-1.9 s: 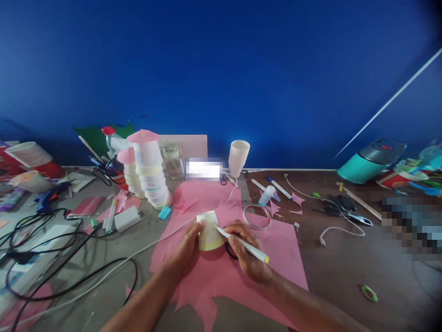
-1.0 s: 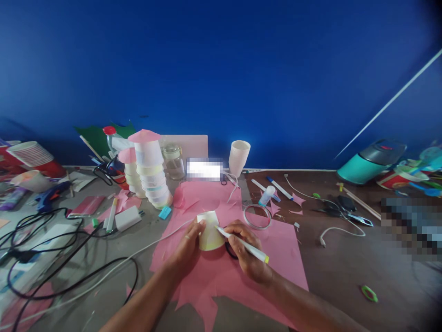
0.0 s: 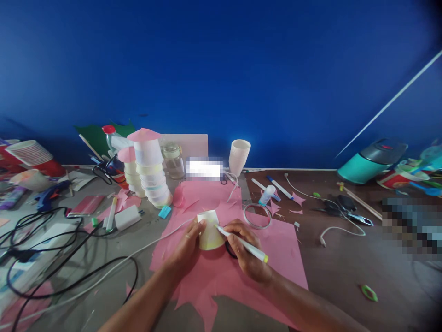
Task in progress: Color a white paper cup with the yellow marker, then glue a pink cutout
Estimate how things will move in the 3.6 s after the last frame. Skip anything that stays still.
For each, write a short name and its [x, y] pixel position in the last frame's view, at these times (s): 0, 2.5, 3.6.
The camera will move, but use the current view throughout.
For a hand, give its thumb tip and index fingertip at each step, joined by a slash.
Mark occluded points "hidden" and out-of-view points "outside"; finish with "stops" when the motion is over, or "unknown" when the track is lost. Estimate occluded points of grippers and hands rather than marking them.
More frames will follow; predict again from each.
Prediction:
right hand: [230, 234]/[223, 235] [232, 239]/[226, 241] [232, 239]/[227, 243]

